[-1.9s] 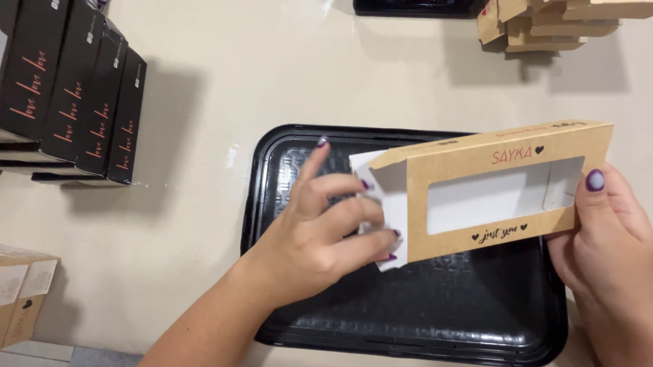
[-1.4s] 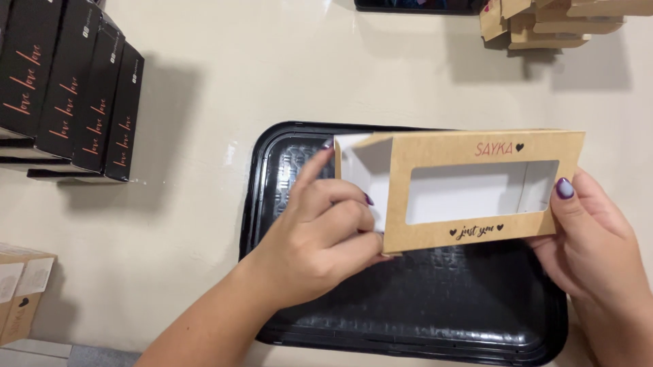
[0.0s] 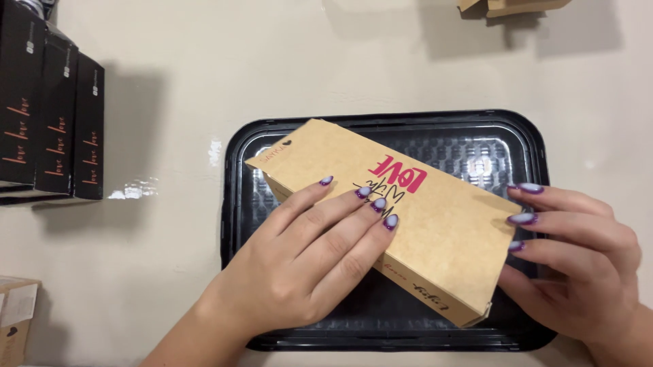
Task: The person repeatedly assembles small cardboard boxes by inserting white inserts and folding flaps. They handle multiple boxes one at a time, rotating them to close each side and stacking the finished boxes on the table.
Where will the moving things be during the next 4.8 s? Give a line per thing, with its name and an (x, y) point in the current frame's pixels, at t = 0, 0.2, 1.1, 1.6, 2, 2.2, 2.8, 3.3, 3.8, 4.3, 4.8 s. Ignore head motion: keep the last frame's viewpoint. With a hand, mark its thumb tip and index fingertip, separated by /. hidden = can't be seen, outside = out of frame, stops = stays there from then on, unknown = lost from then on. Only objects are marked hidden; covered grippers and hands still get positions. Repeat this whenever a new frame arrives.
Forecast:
kraft cardboard window box: (393, 214) (389, 209) (375, 208) (420, 242) (388, 219) (397, 227) (389, 225) (387, 224) (387, 232) (393, 243) (383, 228)
left hand: (363, 252)/(387, 228) (368, 247)/(390, 226) (356, 244)/(378, 222) (386, 282)/(405, 249) (354, 249)/(380, 223) (382, 252)/(397, 233) (406, 249)/(404, 247) (382, 260)/(390, 257) (387, 266)/(393, 264) (394, 277)/(399, 277) (383, 267)/(390, 254)
right hand: (497, 268)/(523, 245) (491, 263)/(524, 250) (495, 294)/(482, 270) (511, 333)/(509, 321) (542, 301)/(514, 292) (527, 307)/(504, 283) (544, 289)/(500, 278) (541, 203)/(556, 181) (522, 206)/(522, 224) (506, 219)/(511, 244) (513, 218)/(504, 174)

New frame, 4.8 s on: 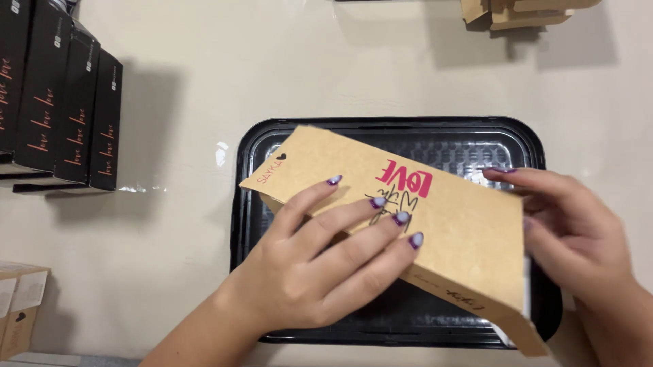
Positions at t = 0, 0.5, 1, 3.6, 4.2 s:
kraft cardboard window box: (396, 224) (398, 234) (430, 258) outside (632, 23)
left hand: (401, 254)/(408, 243) (403, 273)/(411, 258) (408, 292)/(412, 284) (373, 214)/(391, 212) (371, 220)/(391, 212)
right hand: (518, 220)/(510, 178) (594, 299)/(508, 226) (557, 287)/(530, 247) outside outside

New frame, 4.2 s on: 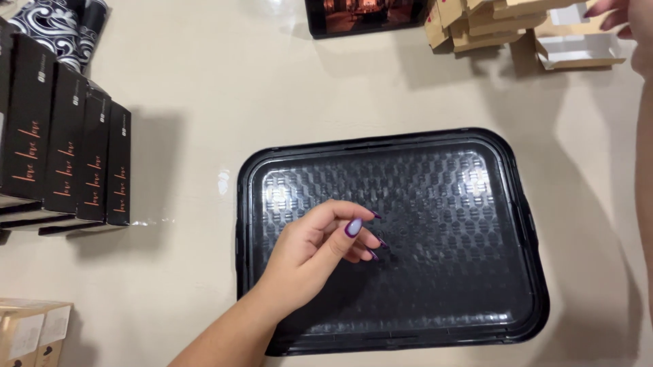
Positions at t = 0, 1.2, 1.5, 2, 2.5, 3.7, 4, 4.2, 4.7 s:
kraft cardboard window box: hidden (480, 69) (378, 201) (417, 253) (434, 231) (417, 229) stops
left hand: (352, 228)/(371, 220) (357, 218)/(358, 217) (362, 226)/(373, 203) (425, 298)/(423, 297) (398, 292)/(432, 299) (422, 321)/(416, 309) (423, 323)/(415, 311) outside/(391, 255) (450, 352)/(406, 282)
right hand: outside/(602, 8) (618, 168)/(600, 157) (487, 261)/(499, 257) (496, 274)/(509, 181) (511, 275)/(529, 218) (556, 288)/(545, 249) (529, 280)/(510, 276) (523, 276)/(516, 271) (521, 282)/(521, 278)

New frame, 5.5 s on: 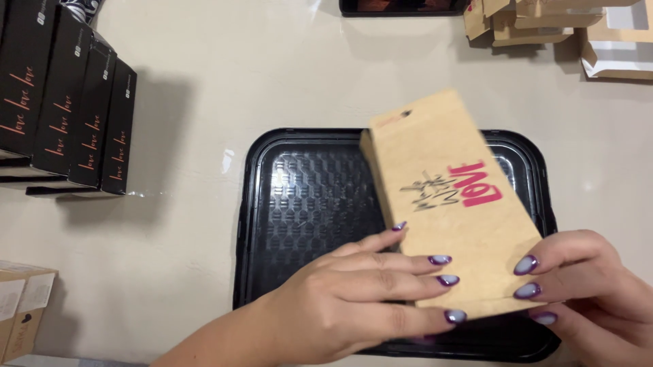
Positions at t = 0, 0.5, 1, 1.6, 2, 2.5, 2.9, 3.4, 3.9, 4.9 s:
kraft cardboard window box: (449, 209) (448, 205) (436, 187) (432, 178) (425, 179) (463, 190) (501, 201) (498, 277) (430, 256) (520, 266)
left hand: (412, 322)/(445, 322) (413, 342)/(448, 283) (413, 340)/(429, 287) (419, 336)/(439, 278) (415, 321)/(435, 289) (410, 329)/(430, 321) (417, 292)/(418, 223) (382, 247)/(362, 147) (341, 192)/(310, 133) (402, 304)/(442, 292)
right hand: (541, 305)/(529, 291) (525, 325)/(526, 318) (514, 306)/(517, 287) (512, 300)/(522, 239) (508, 292)/(512, 244) (540, 289)/(542, 183) (530, 242)/(533, 180) (506, 284)/(435, 250) (591, 214)/(483, 206) (642, 277)/(514, 221)

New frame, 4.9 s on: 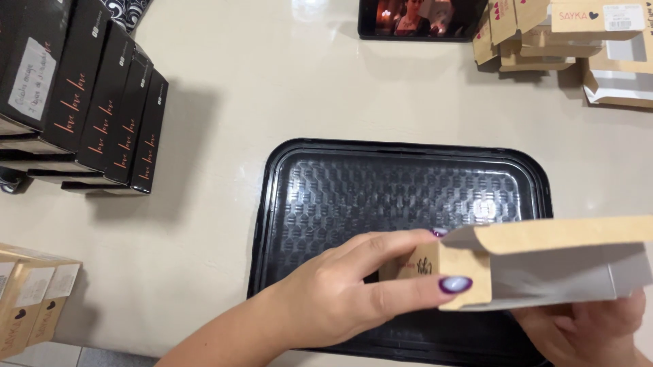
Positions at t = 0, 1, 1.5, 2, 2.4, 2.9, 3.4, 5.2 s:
kraft cardboard window box: (520, 270) (517, 310) (518, 303) (494, 291) (492, 290) (424, 214) (379, 159) (258, 18)
left hand: (409, 302)/(447, 288) (411, 307)/(441, 308) (405, 302)/(436, 310) (418, 317)/(443, 300) (410, 315)/(436, 311) (351, 240)/(334, 180) (369, 243)/(374, 223) (377, 259)/(393, 254)

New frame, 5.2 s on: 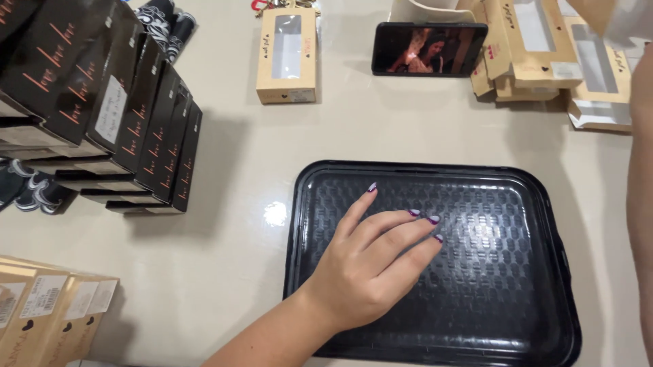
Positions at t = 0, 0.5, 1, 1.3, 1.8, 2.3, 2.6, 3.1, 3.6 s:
kraft cardboard window box: hidden hidden (528, 226) (521, 274) (525, 283) (527, 298) (521, 299) (501, 289) (505, 311)
left hand: (423, 248)/(434, 245) (425, 251)/(435, 249) (409, 288)/(421, 227) (429, 288)/(445, 242) (435, 307)/(459, 264) (445, 318)/(455, 284) (448, 321)/(460, 285) (432, 312)/(461, 304) (461, 342)/(485, 321)

